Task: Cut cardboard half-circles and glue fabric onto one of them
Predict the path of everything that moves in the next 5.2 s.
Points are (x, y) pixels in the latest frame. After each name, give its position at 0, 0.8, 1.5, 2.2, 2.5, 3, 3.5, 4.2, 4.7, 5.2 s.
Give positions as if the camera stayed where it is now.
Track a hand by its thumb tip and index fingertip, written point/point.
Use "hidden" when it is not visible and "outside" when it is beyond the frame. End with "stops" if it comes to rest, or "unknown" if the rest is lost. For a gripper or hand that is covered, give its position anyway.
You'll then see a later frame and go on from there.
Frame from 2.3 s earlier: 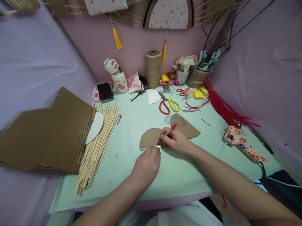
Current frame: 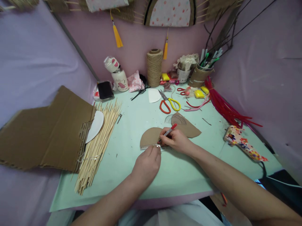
red and grey pen: (168, 132) (168, 132) (179, 122) (186, 124) (190, 122) (185, 121) (197, 116) (169, 114) (183, 115) (183, 115)
clear plastic ruler: (158, 146) (157, 147) (168, 164) (157, 128) (160, 120) (157, 119) (174, 102) (149, 110) (142, 110) (142, 110)
left hand: (156, 154)/(160, 147) (156, 154)/(160, 148) (157, 170)/(163, 160) (142, 135)/(150, 130) (149, 123)/(154, 120) (142, 120)/(144, 111) (141, 123)/(143, 117) (140, 123)/(141, 117) (141, 124)/(143, 119) (143, 125)/(145, 119)
right hand: (160, 137)/(162, 141) (160, 137)/(162, 141) (170, 120)/(167, 124) (176, 118)/(174, 121) (178, 116)/(178, 118) (172, 120)/(177, 119) (184, 111)/(190, 111) (158, 113)/(164, 110) (178, 122)/(180, 117) (174, 123)/(179, 115)

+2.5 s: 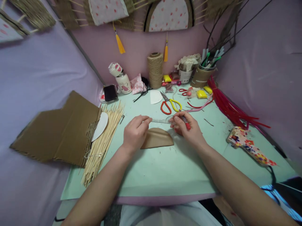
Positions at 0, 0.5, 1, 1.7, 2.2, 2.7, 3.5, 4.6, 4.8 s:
red and grey pen: (186, 122) (183, 121) (195, 116) (167, 115) (183, 116) (183, 116) (165, 130) (169, 135) (169, 136)
clear plastic ruler: (159, 121) (157, 120) (174, 103) (150, 111) (144, 111) stops
clear plastic protractor: (174, 120) (174, 120) (174, 120) (174, 120) (174, 120) (173, 120) (151, 136) stops
left hand: (146, 123)/(152, 121) (141, 121)/(142, 113) (141, 124)/(143, 118) (140, 123)/(141, 118) (141, 125)/(143, 119) (143, 126)/(145, 120) (148, 135)/(151, 133) (153, 146)/(157, 130) (153, 146)/(157, 130)
right hand: (174, 117)/(175, 118) (170, 121)/(175, 119) (182, 112)/(188, 111) (157, 114)/(162, 111) (178, 123)/(180, 118) (174, 124)/(179, 116) (159, 140)/(160, 134) (164, 142)/(164, 139) (165, 141)/(164, 139)

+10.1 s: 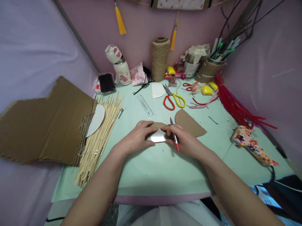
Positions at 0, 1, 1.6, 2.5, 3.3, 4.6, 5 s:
red and grey pen: (175, 135) (177, 143) (172, 147) (174, 148) (174, 147) (170, 118) (170, 119)
left hand: (153, 144)/(161, 129) (154, 143)/(160, 132) (154, 142)/(160, 128) (161, 150)/(164, 136) (158, 150)/(161, 135) (160, 148)/(160, 136) (160, 147)/(160, 136)
right hand: (170, 140)/(170, 138) (174, 144)/(172, 147) (173, 147)/(163, 143) (173, 148)/(162, 141) (174, 146)/(163, 141) (161, 120)/(162, 123) (162, 121)/(162, 124)

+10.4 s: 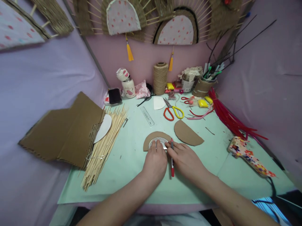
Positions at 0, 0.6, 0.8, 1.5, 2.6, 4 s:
red and grey pen: (172, 158) (173, 156) (179, 150) (178, 149) (176, 152) (176, 152)
clear plastic protractor: (159, 144) (158, 144) (160, 146) (161, 142) (150, 140) (151, 139)
left hand: (161, 155)/(164, 143) (163, 154)/(164, 143) (162, 156)/(163, 145) (159, 148)/(159, 139) (154, 145)/(153, 135) (155, 145)/(155, 135)
right hand: (172, 152)/(165, 148) (172, 152)/(165, 148) (169, 151)/(168, 144) (171, 152)/(172, 150) (171, 151)/(170, 151) (171, 151)/(170, 152)

